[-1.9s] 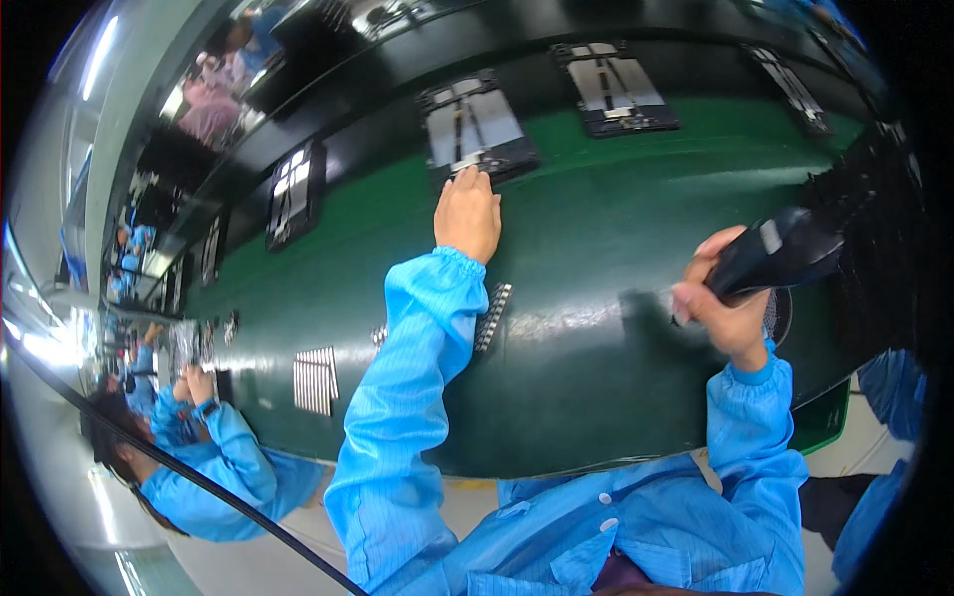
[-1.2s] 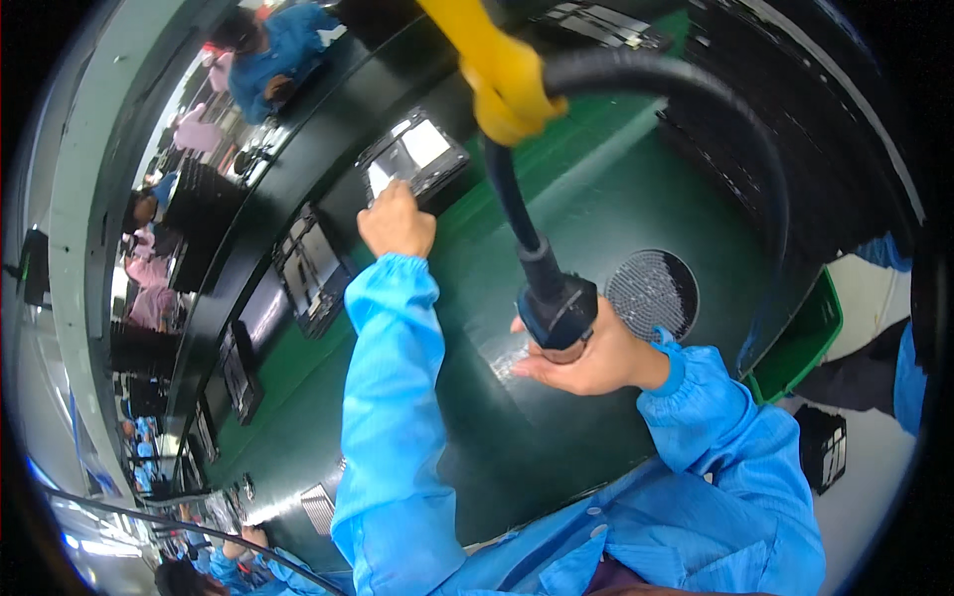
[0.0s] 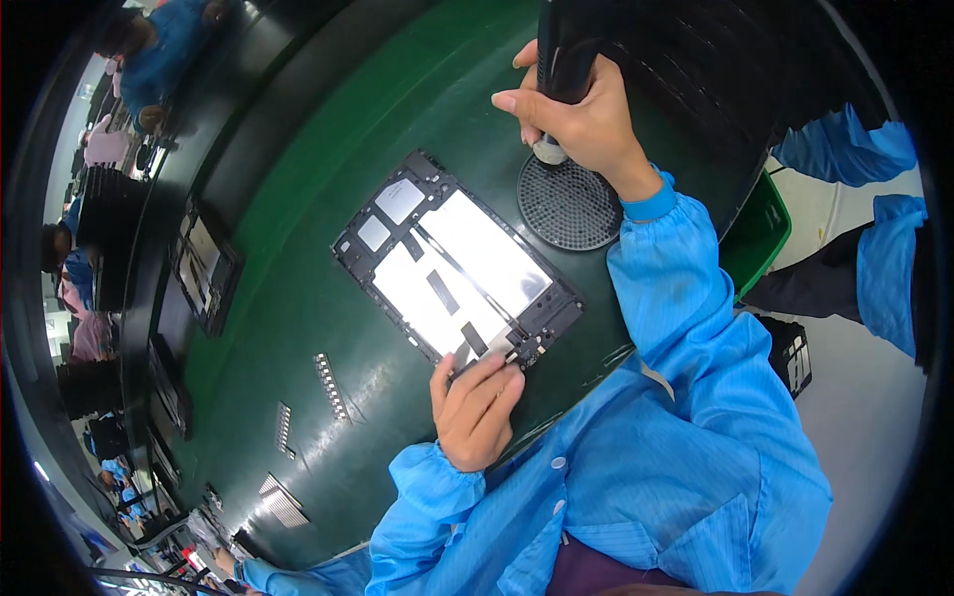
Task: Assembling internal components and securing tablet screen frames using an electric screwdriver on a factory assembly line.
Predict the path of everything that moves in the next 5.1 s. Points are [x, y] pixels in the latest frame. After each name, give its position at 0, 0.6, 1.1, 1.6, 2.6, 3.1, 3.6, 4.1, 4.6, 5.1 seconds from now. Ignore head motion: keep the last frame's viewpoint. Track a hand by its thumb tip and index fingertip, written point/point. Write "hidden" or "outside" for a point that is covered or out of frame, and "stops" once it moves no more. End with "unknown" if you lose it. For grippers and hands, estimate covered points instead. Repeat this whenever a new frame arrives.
black electric screwdriver: [566, 63] [581, 79] [458, 138] [320, 215] [307, 239] [310, 213] [468, 150] [550, 74] [588, 75] [562, 58]
strip of small metal brackets: [329, 387] [329, 387] [329, 387] [329, 387] [329, 387] [329, 387] [360, 387] [344, 362] stops
left hand: [503, 386]/[507, 360] [384, 340]/[378, 333] [388, 293]/[383, 290] [391, 289]/[387, 297] [388, 290]/[389, 294] [396, 319]/[390, 320] [357, 401]/[339, 399] [342, 384]/[325, 378] [339, 402]/[325, 399] [338, 401]/[319, 404]
right hand: [503, 102]/[518, 70] [505, 116]/[509, 58] [389, 231]/[378, 164] [300, 300]/[278, 254] [306, 328]/[288, 292] [306, 304]/[284, 253] [401, 254]/[368, 132] [470, 190]/[458, 94] [520, 87]/[539, 51] [496, 77]/[513, 45]

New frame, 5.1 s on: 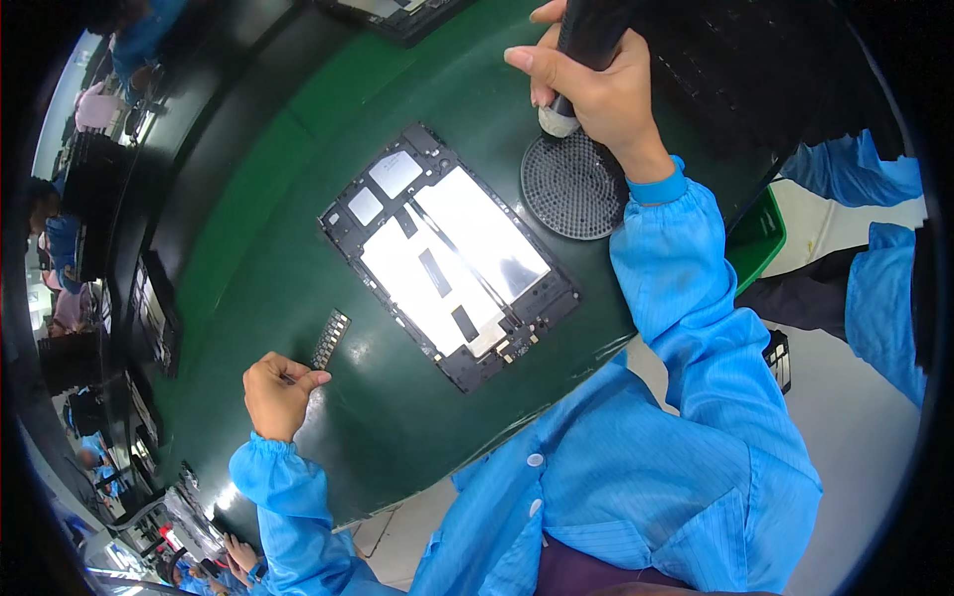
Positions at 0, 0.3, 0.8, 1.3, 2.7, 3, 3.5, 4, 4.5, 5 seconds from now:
black electric screwdriver: [590, 42] [575, 41] [615, 35] [337, 123] [289, 185] [295, 158] [577, 107] [477, 175] [423, 228] [539, 50]
tablet screen frame: [449, 258] [449, 258] [449, 258] [449, 258] [449, 258] [448, 273] [324, 257] [192, 209] [182, 234] [182, 234]
tablet screen frame: [395, 12] [395, 12] [395, 12] [395, 12] [395, 12] [395, 12] [395, 12] [395, 12] [283, 86] [328, 163]
strip of small metal brackets: [329, 341] [326, 344] [305, 355] stops
left hand: [320, 378]/[300, 380] [313, 373]/[302, 377] [342, 347]/[336, 359] [378, 315]/[370, 320] [326, 323]/[327, 309] [453, 349]/[429, 321] [427, 313]/[399, 288] [241, 231]/[234, 222] [298, 151]/[274, 107] [341, 254]/[319, 198]
right hand: [521, 51]/[540, 23] [504, 62]/[524, 36] [522, 44]/[542, 17] [281, 203]/[285, 136] [289, 284]/[270, 247] [273, 256]/[263, 201] [442, 193]/[453, 119] [426, 253]/[429, 207] [415, 268]/[419, 227] [456, 162]/[479, 113]

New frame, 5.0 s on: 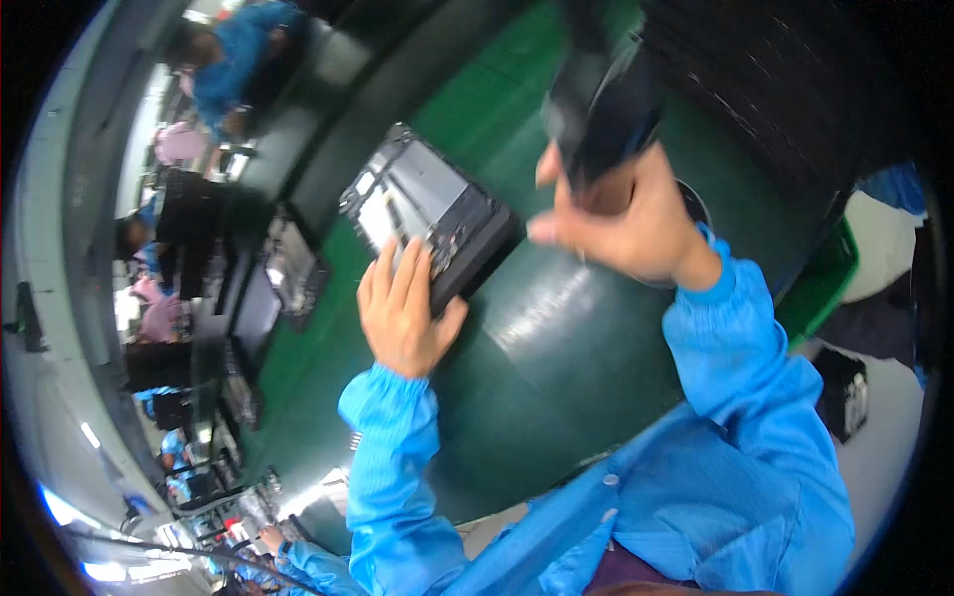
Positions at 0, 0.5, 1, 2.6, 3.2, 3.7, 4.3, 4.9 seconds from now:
black electric screwdriver: [604, 119] [611, 128] [657, 104] [661, 113] [663, 115] [661, 108] [659, 118] [399, 220]
tablet screen frame: [429, 213] [494, 318] [526, 310] [525, 321] stops
left hand: [445, 298]/[424, 249] [533, 420]/[528, 399] [580, 427]/[577, 398] [466, 338]/[463, 334] [466, 334]/[462, 330] [466, 331]/[459, 330] [485, 349]/[466, 339] [526, 332]/[495, 310]
right hand: [543, 230]/[559, 183] [545, 201]/[559, 158] [596, 133]/[604, 98] [618, 146]/[612, 105] [623, 143]/[617, 104] [621, 137]/[615, 98] [619, 147]/[615, 103] [383, 299]/[376, 258]

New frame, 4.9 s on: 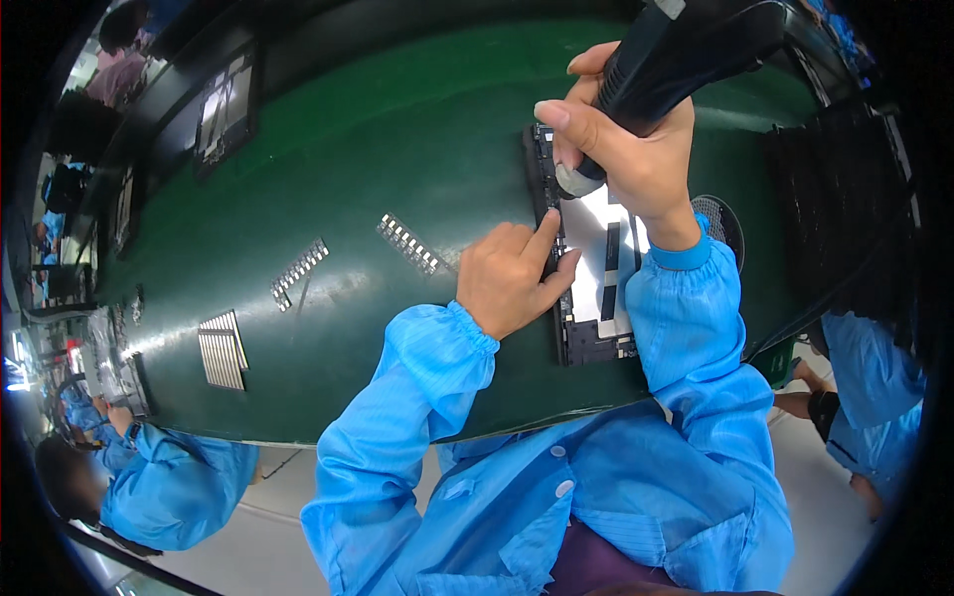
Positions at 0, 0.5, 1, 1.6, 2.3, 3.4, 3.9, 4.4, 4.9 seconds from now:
black electric screwdriver: [663, 72] [639, 73] [639, 86] [641, 85] [810, 182] [809, 159] [630, 64] [629, 67] [635, 88]
strip of small metal brackets: [408, 244] [408, 244] [408, 244] [457, 244] [437, 254] [434, 245] [348, 230] stops
left hand: [564, 255]/[553, 216] [568, 255]/[554, 216] [552, 254]/[541, 219] [445, 258]/[446, 221] [406, 269]/[393, 254] [411, 272]/[387, 269] [481, 237]/[476, 228] [415, 201]/[421, 192] [379, 216]/[380, 190]
right hand: [548, 113]/[570, 73] [533, 117]/[555, 74] [517, 141]/[536, 98] [538, 115]/[557, 87] [766, 165]/[771, 152] [756, 140]/[774, 111] [515, 121]/[540, 71] [515, 132]/[537, 85] [504, 161]/[533, 123]

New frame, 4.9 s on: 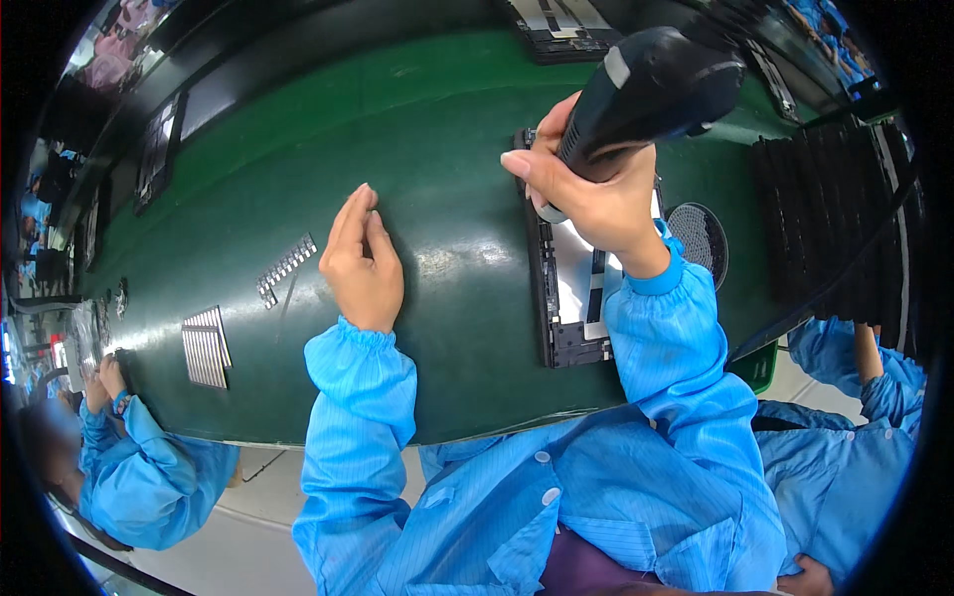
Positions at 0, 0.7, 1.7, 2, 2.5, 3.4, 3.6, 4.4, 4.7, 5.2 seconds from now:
black electric screwdriver: [634, 104] [835, 202] [774, 167] [772, 164] [773, 168] [781, 171] [772, 168] [608, 96] [566, 89] [555, 99]
tablet screen frame: [589, 256] [467, 182] [273, 79] stops
tablet screen frame: [563, 27] [563, 27] [492, 3] [511, 50] [550, 244] [567, 267] stops
left hand: [376, 215]/[378, 190] [492, 291]/[494, 254] [469, 39]/[471, 18] [478, 104]/[503, 57] [518, 362]/[557, 318] [497, 213]/[493, 213] [504, 229]/[499, 229] [517, 269]/[510, 243] [523, 269]/[514, 241] [527, 271]/[515, 241]
right hand: [508, 166]/[536, 132] [781, 175]/[800, 151] [724, 160]/[741, 154] [723, 164]/[739, 155] [723, 159]/[739, 153] [709, 163]/[723, 140] [701, 161]/[717, 136] [493, 150]/[518, 98] [460, 154]/[483, 112] [451, 180]/[469, 137]

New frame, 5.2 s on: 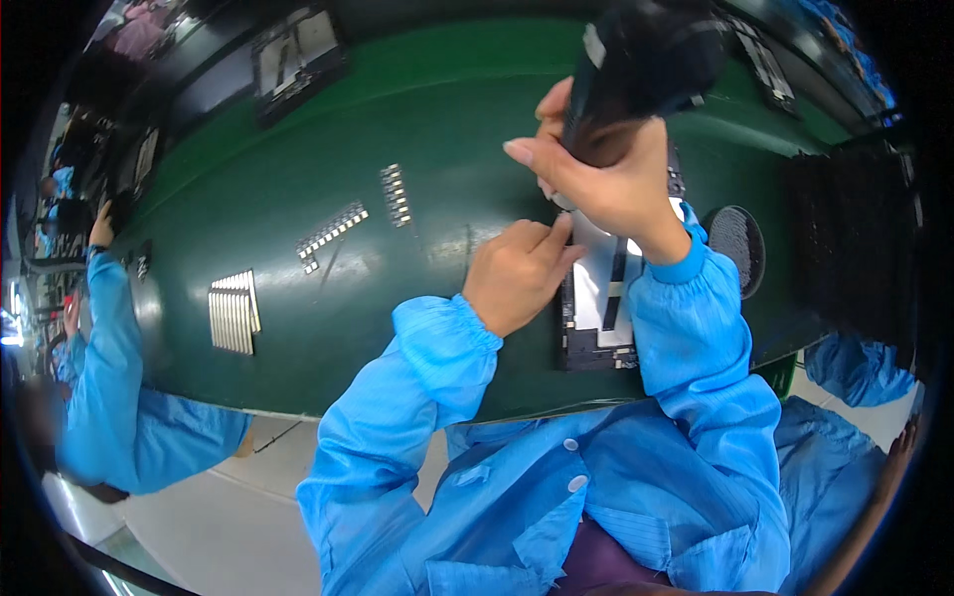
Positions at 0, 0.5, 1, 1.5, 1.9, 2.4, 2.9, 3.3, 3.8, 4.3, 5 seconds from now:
black electric screwdriver: [626, 82] [779, 134] [853, 238] [827, 216] [812, 207] [813, 203] [841, 229] [711, 120] [679, 101] [669, 122] [666, 79]
strip of small metal brackets: [395, 195] [395, 195] [457, 212] [436, 228] [436, 227] [429, 222] [453, 235] [457, 240] [459, 220] [450, 212] [450, 212]
left hand: [575, 253]/[565, 222] [442, 203]/[401, 191] [436, 232]/[427, 212] [406, 241]/[412, 212] [401, 234]/[395, 220] [398, 235]/[397, 208] [419, 243]/[408, 233] [419, 249]/[411, 243] [458, 230]/[451, 227] [440, 202]/[433, 190] [421, 202]/[416, 192]
right hand: [518, 149]/[539, 110] [668, 123]/[697, 77] [804, 210]/[817, 197] [785, 195]/[797, 180] [767, 185]/[784, 175] [765, 189]/[778, 184] [789, 201]/[807, 181] [580, 162]/[610, 111] [548, 147]/[572, 106] [523, 185]/[551, 145] [554, 116]/[575, 71]

